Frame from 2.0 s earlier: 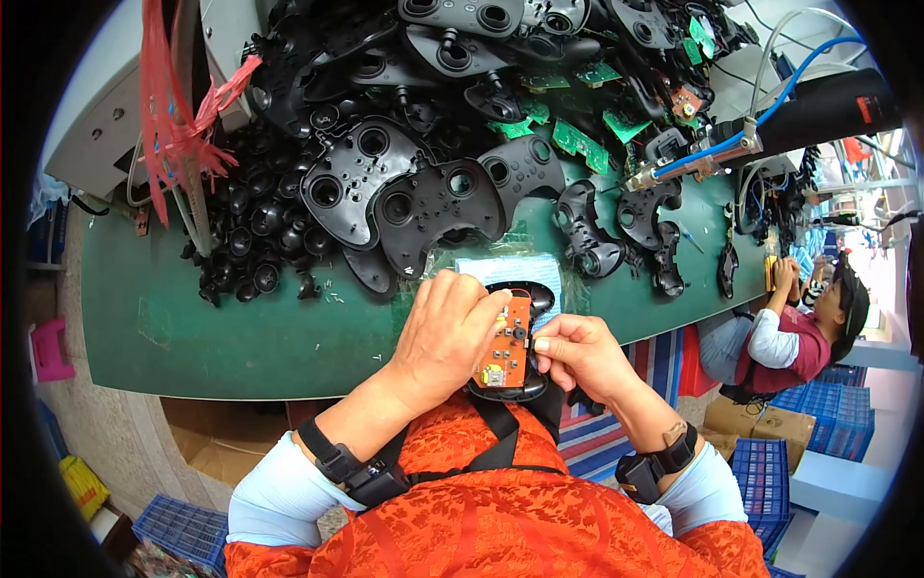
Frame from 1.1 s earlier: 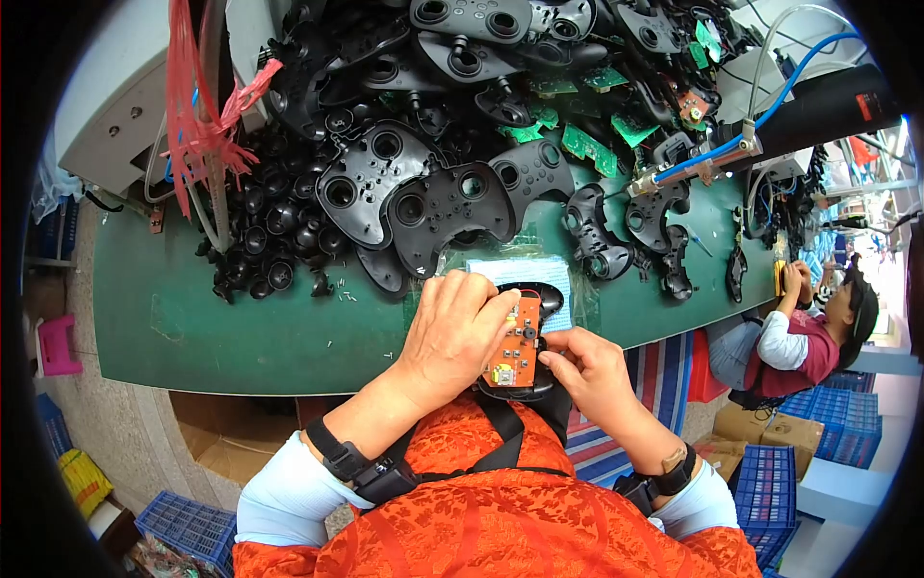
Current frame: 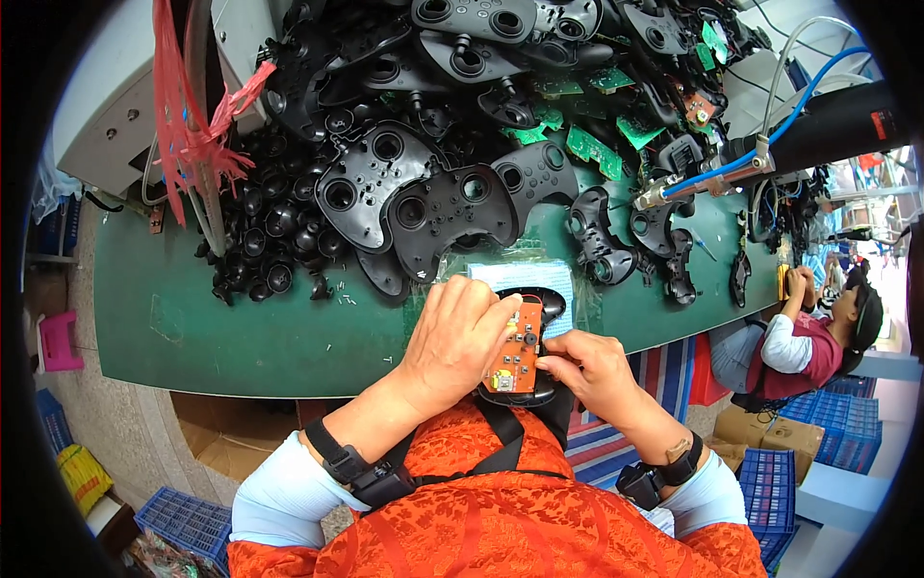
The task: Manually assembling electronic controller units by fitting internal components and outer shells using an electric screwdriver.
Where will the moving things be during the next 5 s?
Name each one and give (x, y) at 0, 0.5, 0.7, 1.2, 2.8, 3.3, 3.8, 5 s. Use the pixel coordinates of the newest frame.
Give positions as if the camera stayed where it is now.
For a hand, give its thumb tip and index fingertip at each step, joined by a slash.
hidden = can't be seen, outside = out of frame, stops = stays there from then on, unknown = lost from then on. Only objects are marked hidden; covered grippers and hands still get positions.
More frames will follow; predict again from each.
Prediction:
controller base with orange circuit board: (515, 348) (517, 348) (516, 347) (518, 348) (529, 351) (527, 354) (527, 354) (537, 308)
black controller front shell: (450, 211) (450, 211) (450, 211) (450, 211) (450, 211) (462, 204) (506, 161) (604, 287)
left hand: (502, 330)/(516, 298) (500, 330)/(514, 298) (500, 331)/(514, 297) (501, 330)/(515, 297) (501, 323)/(518, 298) (443, 272)/(455, 241) (506, 225)/(512, 207) (499, 319)/(551, 263)
right hand: (538, 364)/(550, 350) (536, 360)/(554, 351) (539, 364)/(552, 352) (548, 357)/(548, 355) (550, 364)/(558, 352) (573, 324)/(585, 311) (542, 266)/(566, 166) (603, 327)/(590, 283)

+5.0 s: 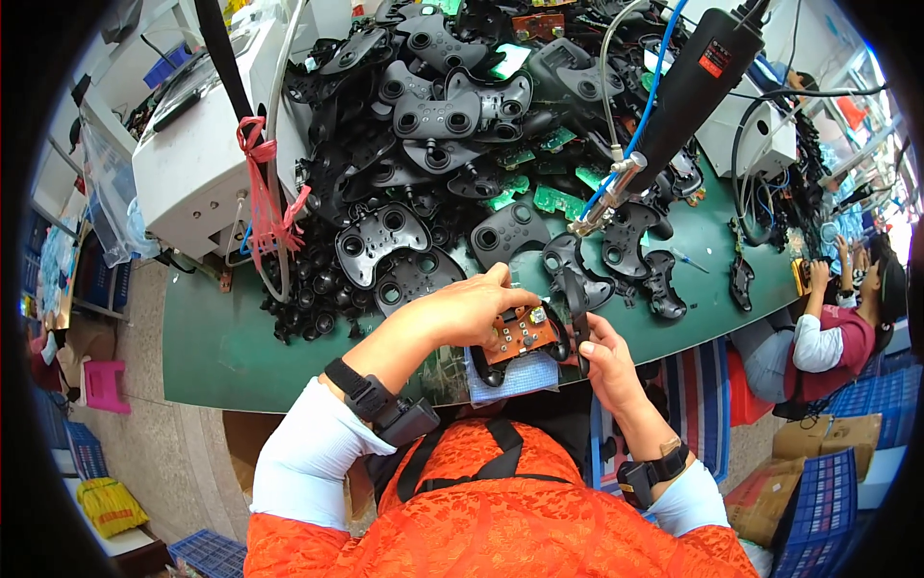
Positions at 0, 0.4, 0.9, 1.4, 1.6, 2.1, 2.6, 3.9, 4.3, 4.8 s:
controller base with orange circuit board: (518, 334) (509, 338) (508, 336) (509, 335) (516, 335) (497, 335) (500, 339) (511, 330) (499, 341) (500, 344)
black controller front shell: (576, 311) (590, 318) (563, 325) (557, 329) (553, 332) (545, 321) (512, 340) (529, 364) (506, 347) (500, 341)
left hand: (492, 348)/(532, 300) (514, 320)/(501, 301) (506, 319)/(499, 313) (509, 317)/(499, 317) (510, 315)/(500, 314) (470, 319)/(463, 289) (462, 338)/(463, 321) (488, 343)/(499, 320) (451, 331)/(452, 313) (474, 364)/(464, 335)
right hand: (582, 344)/(575, 313) (586, 353)/(577, 313) (568, 368)/(566, 324) (563, 370)/(567, 324) (559, 376)/(565, 326) (562, 359)/(574, 303) (538, 370)/(549, 310) (546, 396)/(555, 333) (537, 376)/(532, 311) (533, 372)/(527, 308)

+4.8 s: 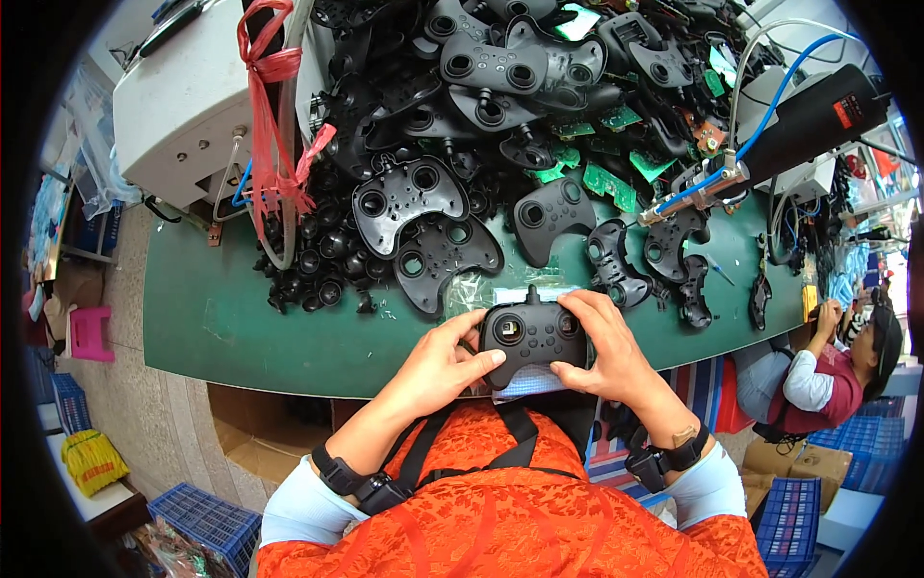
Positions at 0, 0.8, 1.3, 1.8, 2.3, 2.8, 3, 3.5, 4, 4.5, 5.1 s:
black controller front shell: (533, 334) (533, 330) (536, 332) (543, 324) (538, 332) (602, 294) (640, 286) (641, 277) stops
black controller front shell: (404, 198) (404, 198) (404, 198) (404, 198) (404, 198) (404, 198) (404, 198) (415, 206) (406, 231) stops
black thumbstick cap: hidden hidden hidden hidden hidden hidden hidden hidden (405, 266) (484, 260) hidden
left hand: (499, 355)/(487, 317) (497, 341)/(498, 315) (498, 348)/(499, 316) (482, 344)/(481, 311) (502, 382)/(488, 292) (487, 345)/(472, 282) (467, 244)/(465, 226) (473, 207)/(481, 192) (409, 268)/(409, 238) (467, 247)/(476, 233) (427, 212)/(434, 193)
right hand: (559, 368)/(564, 299) (556, 364)/(565, 296) (558, 360)/(584, 291) (553, 353)/(563, 345) (536, 362)/(544, 295) (591, 331)/(615, 279) (633, 313)/(664, 285) (574, 288)/(591, 255) (492, 206)/(486, 193) (491, 264)/(487, 252) (519, 259)/(526, 234)

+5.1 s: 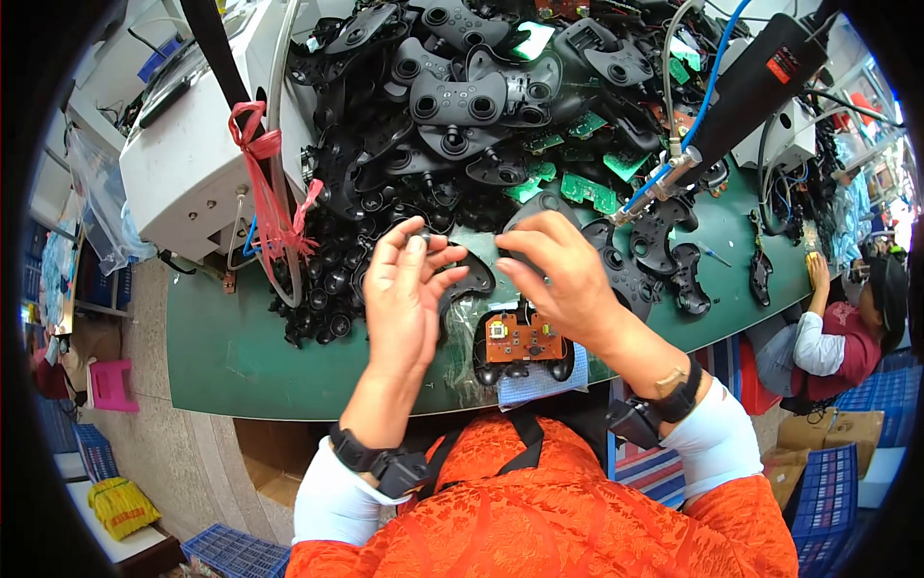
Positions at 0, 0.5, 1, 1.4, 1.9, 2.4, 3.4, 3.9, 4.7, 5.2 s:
black thumbstick cap: hidden hidden hidden (604, 316) (569, 316) (562, 330) (556, 336) (554, 335) (558, 335) hidden
left hand: (415, 242)/(420, 224) (477, 344)/(474, 313) (512, 369)/(521, 340) (513, 382)/(527, 357) (514, 383)/(526, 356) (517, 383)/(529, 355) (519, 383)/(529, 356) (516, 382)/(528, 356) (521, 383)/(527, 358) (500, 346)/(492, 297)
right hand: (502, 273)/(504, 249) (535, 384)/(530, 366) (603, 343)/(603, 336) (601, 333)/(610, 329) (581, 332)/(584, 322) (577, 335)/(576, 317) (565, 345)/(562, 326) (568, 344)/(568, 334) (558, 346)/(571, 331) (515, 342)/(514, 318)

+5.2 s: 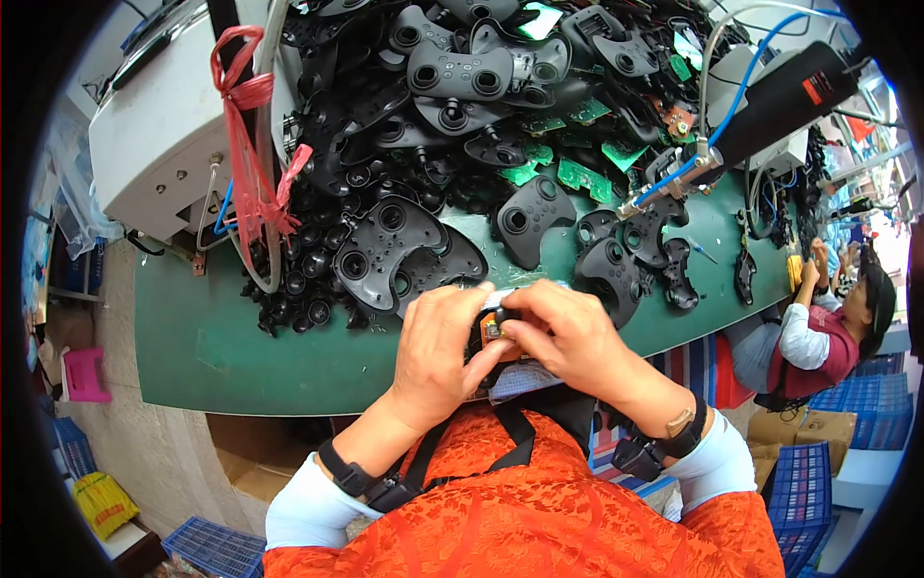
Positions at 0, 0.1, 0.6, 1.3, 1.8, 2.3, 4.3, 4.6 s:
black thumbstick cap: (507, 315) (511, 319) (501, 331) stops
left hand: (492, 337)/(490, 286) (487, 344)/(465, 286) (502, 346)/(486, 309) (507, 356)/(490, 308) stops
right hand: (510, 334)/(510, 309) (519, 332)/(517, 309) (517, 340)/(508, 321) (513, 347)/(513, 330) stops

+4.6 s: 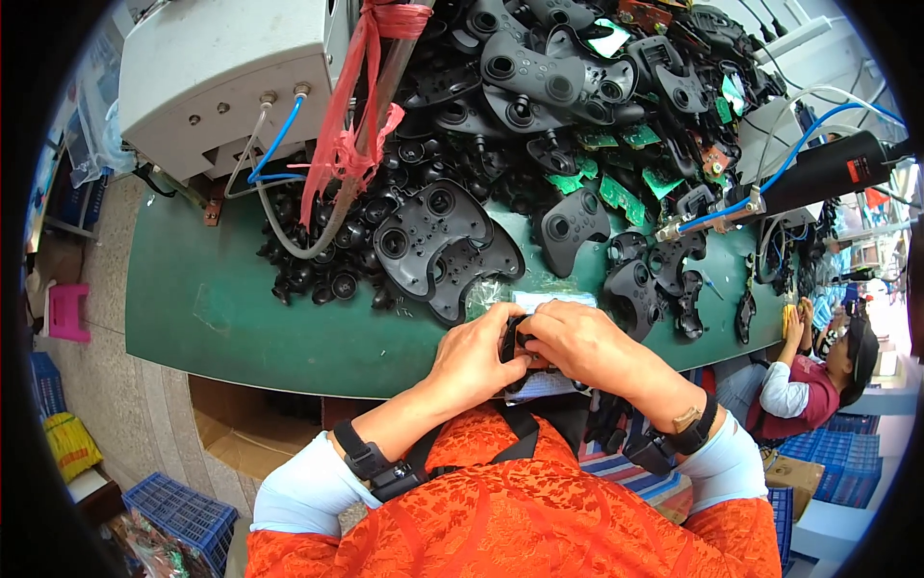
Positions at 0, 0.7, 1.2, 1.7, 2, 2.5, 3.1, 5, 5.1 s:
controller base with orange circuit board: (534, 351) (539, 347) (547, 346) (556, 346) (558, 345) (547, 350) (553, 357) stops
black thumbstick cap: (524, 338) (529, 338) (540, 333) (604, 303) (588, 311) (538, 336) stops
left hand: (524, 359)/(518, 311) (530, 353)/(523, 304) (535, 353)/(526, 304) (545, 357)/(556, 321) (544, 369)/(556, 335) (539, 379)/(545, 342) stops
right hand: (534, 357)/(534, 337) (539, 349)/(531, 329) (553, 338)/(542, 321) (607, 314)/(602, 291) (595, 321)/(590, 297) (551, 344)/(543, 325) (547, 349)/(535, 327) (543, 348)/(544, 332) (543, 347)/(544, 331)

